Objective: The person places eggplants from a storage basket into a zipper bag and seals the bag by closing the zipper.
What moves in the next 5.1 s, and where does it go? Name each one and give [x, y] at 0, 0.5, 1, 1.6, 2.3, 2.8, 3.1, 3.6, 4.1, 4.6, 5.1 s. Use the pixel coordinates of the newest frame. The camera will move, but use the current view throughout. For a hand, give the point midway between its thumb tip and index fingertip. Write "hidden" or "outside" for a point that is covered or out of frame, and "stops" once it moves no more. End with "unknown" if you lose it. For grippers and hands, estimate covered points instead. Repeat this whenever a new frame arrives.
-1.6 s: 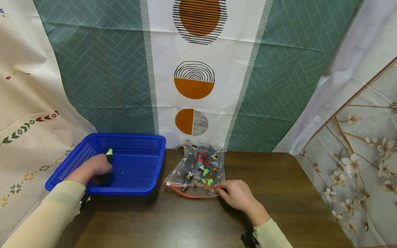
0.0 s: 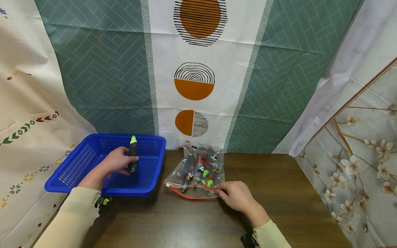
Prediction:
dark eggplant with green stem: [133, 156] [141, 154] [149, 153] [155, 153] [167, 158] [177, 168] [182, 172] [189, 182] [191, 190] [190, 202] [189, 209]
left hand: [131, 155] [139, 153] [147, 153] [154, 153] [166, 157] [177, 166] [181, 172] [188, 182] [190, 192] [190, 204] [190, 211]

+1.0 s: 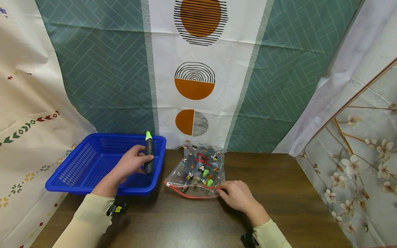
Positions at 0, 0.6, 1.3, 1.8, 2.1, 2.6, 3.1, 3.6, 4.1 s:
dark eggplant with green stem: [149, 153] [155, 153] [168, 158] [177, 167] [182, 171] [189, 181] [191, 190] [191, 201] [189, 209]
left hand: [148, 153] [154, 152] [166, 156] [178, 166] [181, 171] [188, 182] [191, 191] [190, 204] [190, 211]

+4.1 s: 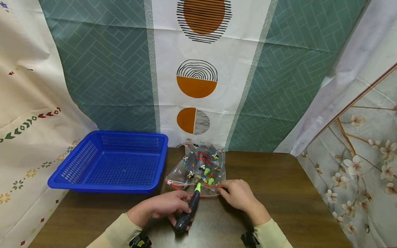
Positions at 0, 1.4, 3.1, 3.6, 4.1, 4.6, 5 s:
dark eggplant with green stem: [190, 207] [186, 209] [190, 195] [190, 191] [191, 189] [192, 187] [193, 184]
left hand: [191, 209] [185, 211] [190, 204] stops

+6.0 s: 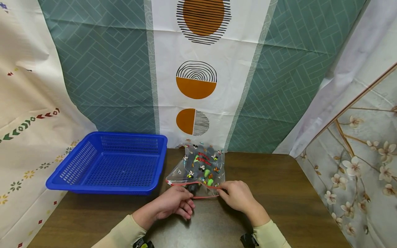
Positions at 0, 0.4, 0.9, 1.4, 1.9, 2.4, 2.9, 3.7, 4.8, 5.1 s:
left hand: [192, 199] [192, 197] [193, 193] [193, 192] [189, 197] [181, 193] [175, 190] [172, 187] stops
right hand: [216, 191] [216, 191] [216, 191] [216, 191] [216, 191] [218, 191] [222, 189] [222, 189] [192, 191] [181, 191]

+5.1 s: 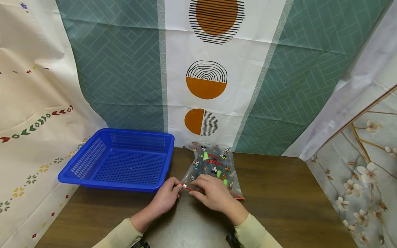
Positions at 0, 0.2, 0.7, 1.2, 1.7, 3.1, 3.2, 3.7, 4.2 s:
right hand: [189, 191] [185, 190] [184, 190] [184, 190] [185, 190] [201, 193] [202, 194] [206, 194] [209, 194]

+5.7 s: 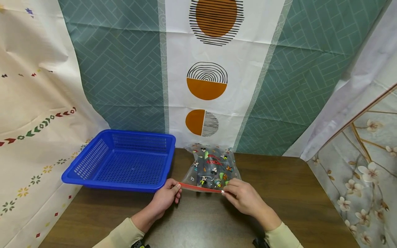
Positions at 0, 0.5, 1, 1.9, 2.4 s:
right hand: [221, 194] [226, 195] [231, 194] [240, 194] [240, 194]

